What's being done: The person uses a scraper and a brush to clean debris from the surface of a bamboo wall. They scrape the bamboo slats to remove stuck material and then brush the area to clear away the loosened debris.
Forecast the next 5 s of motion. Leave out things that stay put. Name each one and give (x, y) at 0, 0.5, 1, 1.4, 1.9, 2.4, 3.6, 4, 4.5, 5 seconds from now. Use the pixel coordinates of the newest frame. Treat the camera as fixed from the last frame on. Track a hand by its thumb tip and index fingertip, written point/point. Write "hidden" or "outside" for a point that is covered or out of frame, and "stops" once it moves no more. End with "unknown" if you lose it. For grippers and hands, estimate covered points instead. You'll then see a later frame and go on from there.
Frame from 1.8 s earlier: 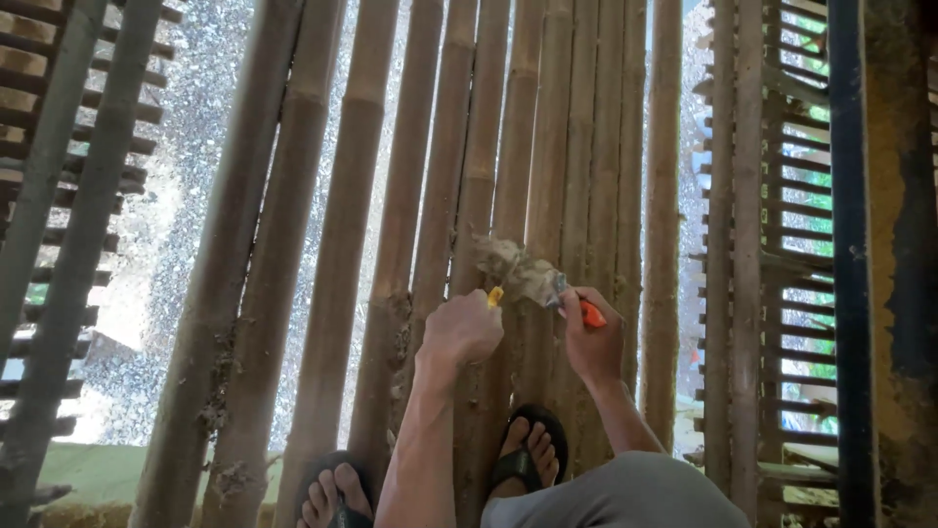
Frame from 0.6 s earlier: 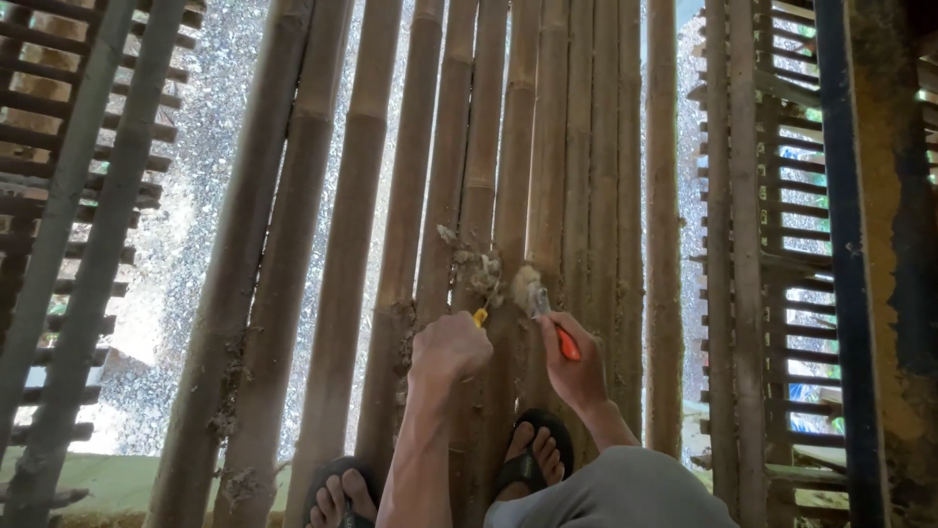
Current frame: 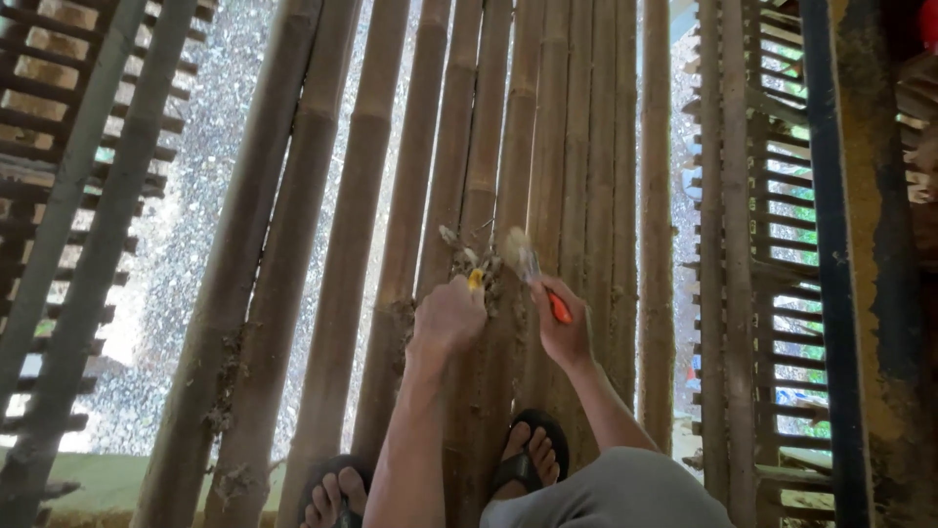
yellow-handled metal scraper: (475, 279) (462, 298) (434, 299) (433, 287) (436, 299) (413, 335) (375, 342) (349, 343) (351, 331) (358, 330)
orange-handled paintbrush: (536, 280) (522, 309) (508, 306) (485, 263) (482, 305) (465, 342) (427, 360) (423, 348) (412, 331) (392, 368)
left hand: (479, 296)/(467, 309) (477, 307)/(471, 322) (446, 314)/(436, 315) (443, 296)/(438, 297) (443, 308)/(435, 312) (424, 351)/(409, 357) (385, 366)/(373, 372) (363, 359)/(358, 366) (365, 350)/(356, 362) (370, 344)/(357, 355)
right hand: (535, 284)/(526, 286) (524, 315)/(513, 319) (505, 312)/(495, 318) (484, 274)/(474, 274) (479, 309)/(472, 310) (467, 345)/(458, 352) (434, 365)/(425, 370) (426, 361)/(421, 365) (413, 346)/(408, 351) (391, 382)/(388, 388)

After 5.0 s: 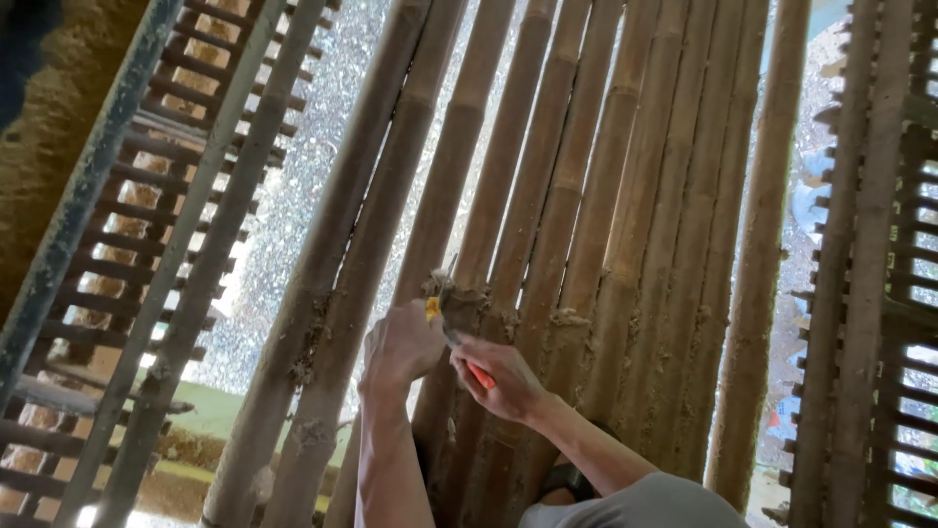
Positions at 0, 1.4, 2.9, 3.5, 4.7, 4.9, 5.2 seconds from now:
yellow-handled metal scraper: (432, 307) (501, 322) (524, 326) (485, 323) (551, 372) (562, 392) (542, 410)
orange-handled paintbrush: (460, 348) (545, 318) (573, 201) (521, 320) (582, 377) (640, 296) (609, 334)
left hand: (442, 321)/(429, 330) (514, 337)/(495, 340) (535, 336)/(531, 351) (495, 324)/(509, 341) (560, 377)/(576, 395) (569, 397)/(585, 410) (551, 411)/(562, 425)
right hand: (457, 361)/(454, 366) (553, 317)/(539, 329) (565, 229)/(563, 227) (524, 328)/(523, 339) (601, 410)/(601, 408) (657, 341)/(629, 316) (600, 375)/(596, 390)

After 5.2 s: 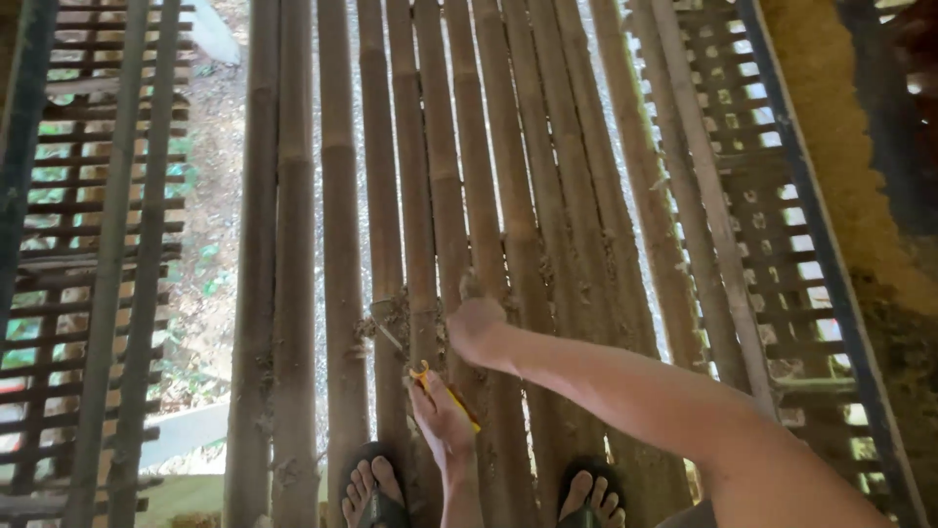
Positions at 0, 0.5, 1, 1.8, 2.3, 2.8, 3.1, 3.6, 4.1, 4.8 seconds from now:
yellow-handled metal scraper: (421, 375) (419, 376) (379, 388) (374, 424) (368, 439) (456, 351) (471, 393) (474, 390) (476, 440) (476, 516)
orange-handled paintbrush: (471, 290) (467, 263) (457, 376) (363, 377) (393, 327) (483, 286) (518, 271) (491, 274) (468, 289) (471, 343)
left hand: (427, 373)/(445, 382) (424, 372)/(441, 380) (385, 394)/(404, 402) (377, 432)/(397, 433) (374, 449)/(392, 449) (464, 358)/(464, 363) (483, 406)/(480, 405) (478, 402)/(482, 401) (483, 454)/(490, 454) (484, 526)/outside
right hand: (476, 328)/(477, 342) (477, 278)/(484, 292) (482, 384)/(492, 405) (382, 390)/(395, 414) (431, 341)/(428, 368) (513, 301)/(519, 317) (544, 292)/(548, 294) (522, 291)/(507, 278) (494, 305)/(486, 303) (493, 368)/(486, 369)

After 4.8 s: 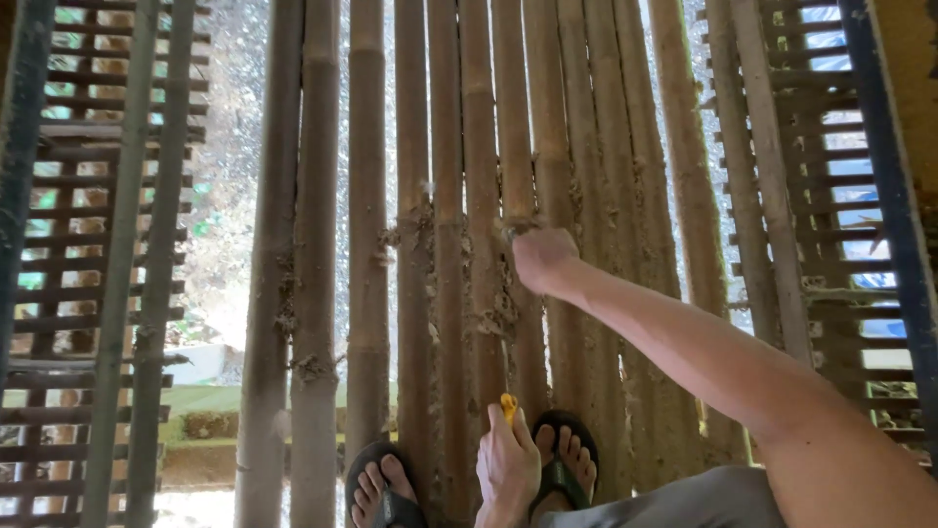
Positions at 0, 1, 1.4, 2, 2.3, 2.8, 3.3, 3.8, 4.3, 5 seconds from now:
yellow-handled metal scraper: (507, 403) (491, 382) (495, 290) (491, 277) (501, 351) (467, 372) (453, 386) (458, 388) (472, 384) (467, 276)
orange-handled paintbrush: (514, 235) (495, 295) (521, 208) (545, 190) (529, 192) (503, 296) (489, 324) (480, 325) (486, 310) (515, 239)
left hand: (516, 411)/(513, 422) (503, 388)/(505, 400) (507, 291)/(503, 297) (500, 279)/(493, 281) (504, 353)/(520, 364) (469, 369)/(494, 381) (458, 389)/(483, 407) (464, 390)/(489, 409) (477, 384)/(501, 402) (476, 282)/(479, 294)
right hand: (537, 259)/(527, 264) (533, 316)/(513, 301) (549, 230)/(554, 248) (573, 208)/(575, 230) (555, 213)/(549, 215) (541, 317)/(536, 320) (522, 346)/(526, 358) (517, 343)/(517, 353) (520, 324)/(520, 324) (552, 259)/(552, 270)

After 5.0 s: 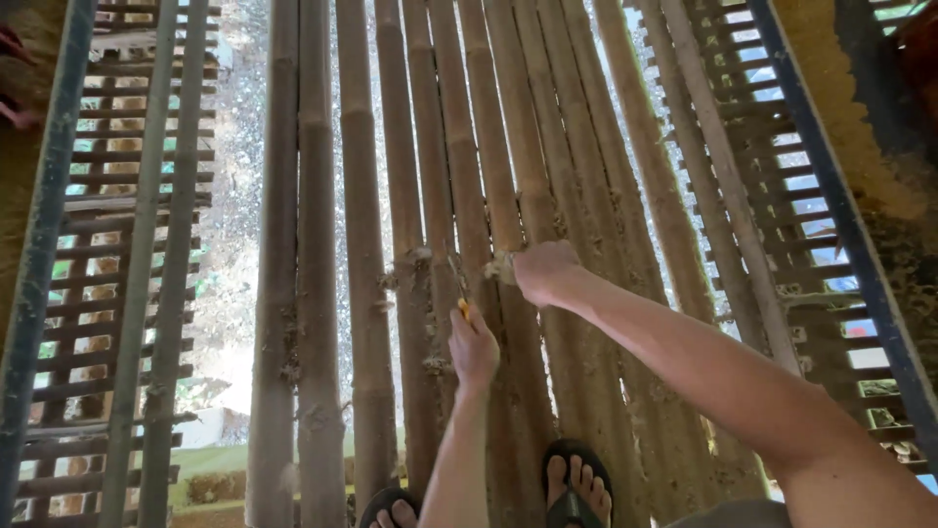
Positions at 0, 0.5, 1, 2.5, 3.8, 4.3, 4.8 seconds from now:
yellow-handled metal scraper: (463, 307) (489, 381) (491, 407) (469, 404) (484, 377) (469, 377) (460, 379)
orange-handled paintbrush: (506, 268) (500, 239) (489, 235) (450, 265) (471, 255) (449, 266) (429, 260)
left hand: (472, 312)/(477, 323) (498, 380)/(502, 388) (501, 417)/(499, 426) (478, 405)/(486, 418) (492, 379)/(501, 390) (476, 380)/(486, 394) (465, 376)/(483, 392)
right hand: (542, 284)/(543, 294) (528, 256)/(522, 259) (514, 251)/(502, 256) (490, 293)/(451, 267) (504, 275)/(496, 279) (476, 283)/(458, 271) (471, 282)/(472, 275)

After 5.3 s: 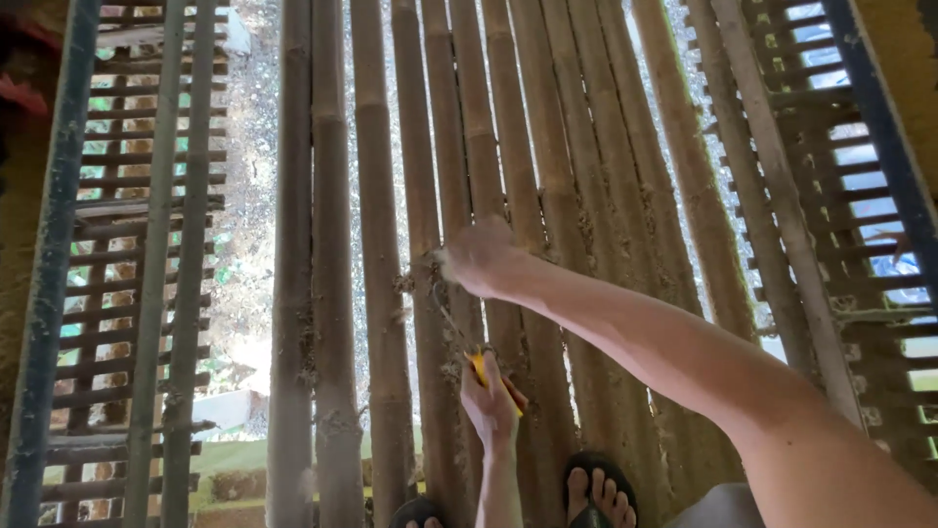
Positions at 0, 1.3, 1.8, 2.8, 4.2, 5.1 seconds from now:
yellow-handled metal scraper: (476, 361) (481, 368) (492, 437) (513, 382) (477, 397) (437, 396)
orange-handled paintbrush: (443, 263) (480, 236) (476, 249) (521, 242) (461, 191) (443, 301)
left hand: (482, 357)/(499, 372) (486, 367)/(491, 367) (498, 431)/(500, 432) (520, 383)/(527, 393) (484, 398)/(497, 410) (445, 392)/(461, 400)
right hand: (470, 269)/(471, 273) (505, 239)/(511, 255) (499, 261)/(478, 253) (555, 260)/(553, 269) (485, 202)/(454, 173) (458, 307)/(427, 321)

